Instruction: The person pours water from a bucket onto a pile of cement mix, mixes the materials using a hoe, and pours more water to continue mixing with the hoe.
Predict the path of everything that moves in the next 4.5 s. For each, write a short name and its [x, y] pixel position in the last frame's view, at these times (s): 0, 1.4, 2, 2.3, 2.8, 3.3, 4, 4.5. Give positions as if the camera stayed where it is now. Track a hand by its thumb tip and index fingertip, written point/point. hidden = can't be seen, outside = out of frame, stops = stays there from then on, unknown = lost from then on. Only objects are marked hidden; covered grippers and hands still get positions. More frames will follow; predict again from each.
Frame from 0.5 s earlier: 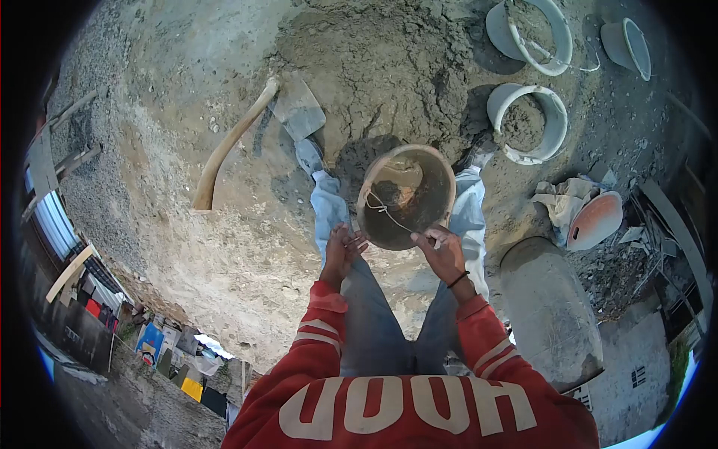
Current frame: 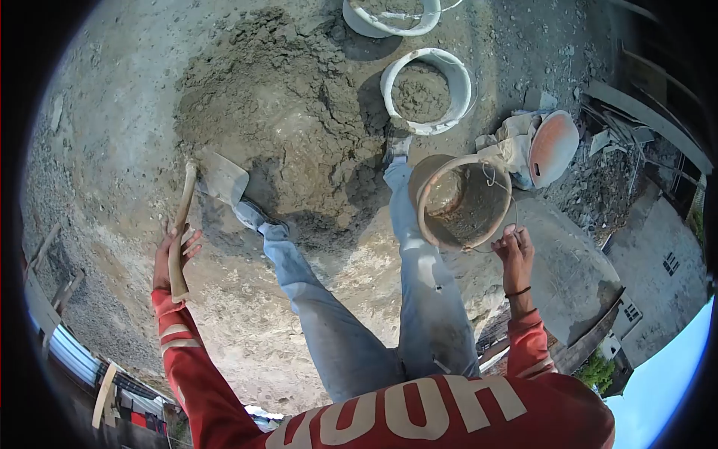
brown bucket with wire handle: [460, 202] [479, 166] stops
hoe with wooden handle: [184, 208] [227, 123] [303, 182] [268, 94] [320, 197] [229, 204] [203, 210] [187, 183]
left hand: [170, 229]/[177, 220] [236, 128]/[234, 132] [327, 206]/[320, 202] [287, 114]/[276, 116] [335, 215]/[331, 217] [252, 212]/[246, 211] [208, 212]/[207, 214] [194, 183]/[198, 185]
right hand: [507, 230]/[506, 232] [290, 211]/[292, 201] [370, 289]/[373, 280] [331, 219]/[333, 208] [357, 303]/[359, 298] [325, 278]/[323, 263] [288, 256]/[280, 241] [249, 234]/[246, 221]

